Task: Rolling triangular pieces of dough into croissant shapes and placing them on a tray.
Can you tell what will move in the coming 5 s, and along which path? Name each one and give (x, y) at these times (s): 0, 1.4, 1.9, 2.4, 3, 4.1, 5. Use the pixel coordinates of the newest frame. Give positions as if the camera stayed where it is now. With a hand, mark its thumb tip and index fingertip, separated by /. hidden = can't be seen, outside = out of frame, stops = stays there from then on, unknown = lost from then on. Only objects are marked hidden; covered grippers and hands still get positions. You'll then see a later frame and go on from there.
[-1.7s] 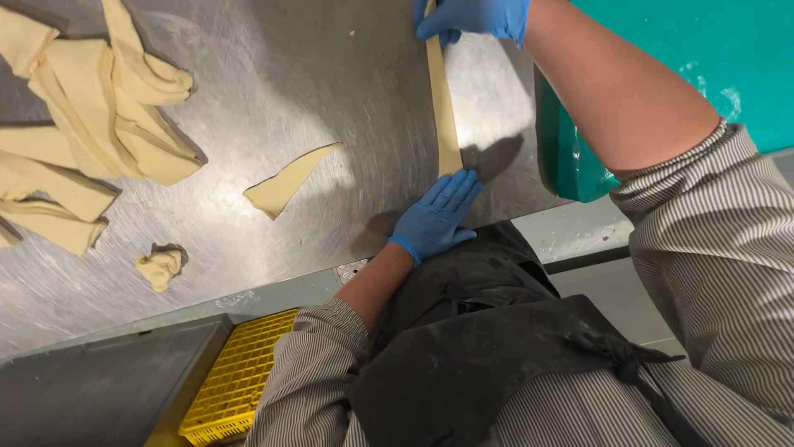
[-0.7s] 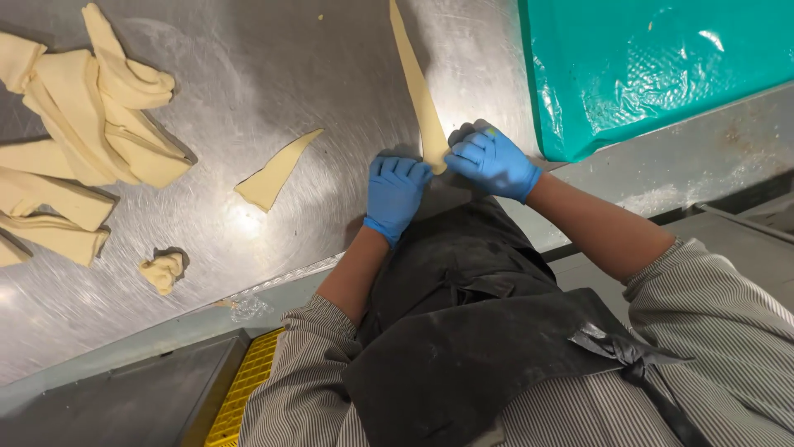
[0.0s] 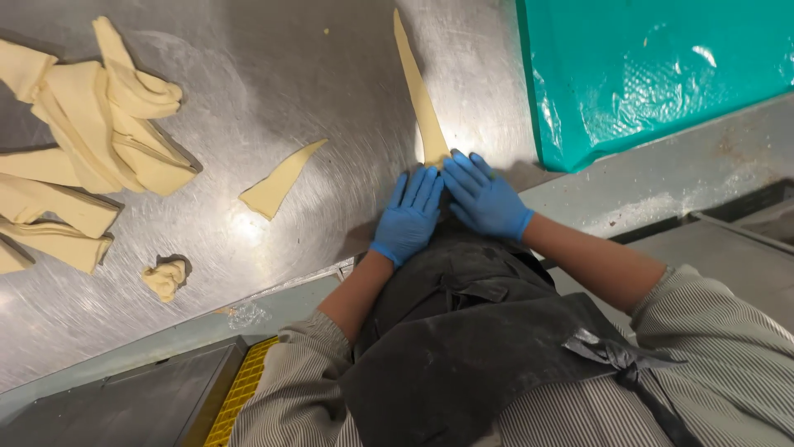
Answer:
triangular croissant dough piece: (426, 114) (430, 268) (493, 310) (559, 299) (587, 296) (607, 287) outside
left hand: (438, 210)/(437, 178) (411, 257)/(414, 239) (421, 291)/(426, 268) (489, 279)/(492, 257) (518, 268)/(519, 249) (533, 263)/(540, 246) (499, 213)/(492, 180)
right hand: (452, 207)/(444, 172) (460, 249)/(440, 211) (509, 280)/(488, 240) (549, 284)/(520, 252) (577, 279)/(533, 243) (591, 254)/(550, 220) outside

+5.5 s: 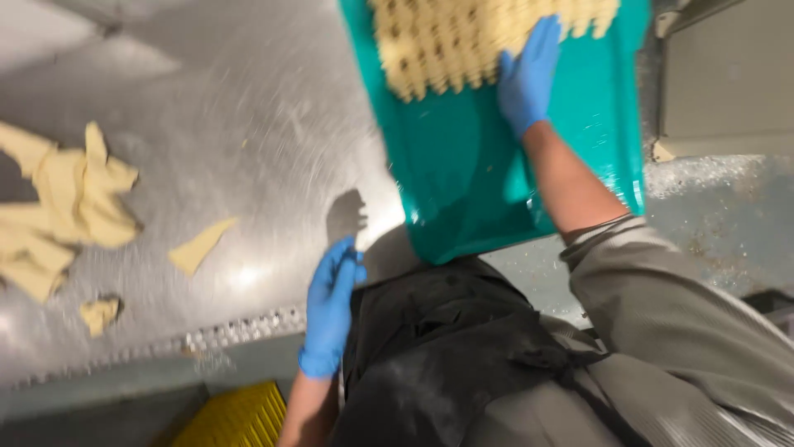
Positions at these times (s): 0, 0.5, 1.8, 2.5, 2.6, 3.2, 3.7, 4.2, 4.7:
triangular croissant dough piece: (512, 43) (277, 238) stops
triangular croissant dough piece: (198, 247) (185, 262) (272, 226) (267, 205) (267, 207) (285, 223) (286, 217) (278, 217) (246, 213)
left hand: (350, 264)/(350, 241) (168, 277)/(150, 261) (343, 296)/(335, 252) (344, 294)/(337, 252) (339, 294)/(331, 253) (320, 265)/(317, 261) (327, 285)/(324, 258) (322, 265)/(321, 236) (268, 285)/(241, 259)
right hand: (505, 53)/(545, 19) (444, 188)/(446, 170) (295, 235)/(296, 225) (286, 132)/(292, 133) (298, 133)/(310, 137) (336, 262)/(325, 254) (338, 288)/(332, 259) (327, 271)/(318, 239) (293, 258)/(285, 232)

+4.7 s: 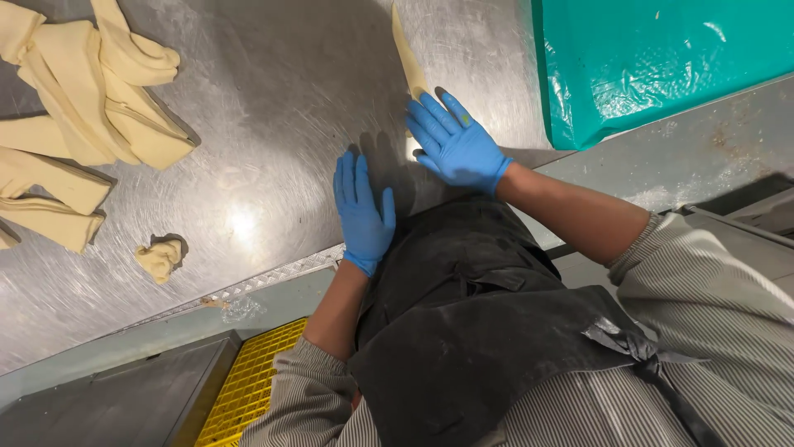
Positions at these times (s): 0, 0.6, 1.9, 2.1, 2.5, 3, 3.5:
triangular croissant dough piece: (414, 77) (422, 141) (555, 230) (551, 229) (565, 228) (579, 218) (566, 209)
left hand: (387, 189)/(359, 157) (387, 181)/(354, 148) (485, 255)/(489, 226) (491, 255)/(495, 226) (508, 246)/(512, 220) (506, 233)/(507, 213) (523, 218)/(528, 201)
right hand: (418, 155)/(411, 121) (423, 140)/(413, 128) (581, 228)/(532, 197) (578, 238)/(530, 204) (590, 246)/(542, 212) (601, 233)/(550, 192) (591, 220)/(546, 183)

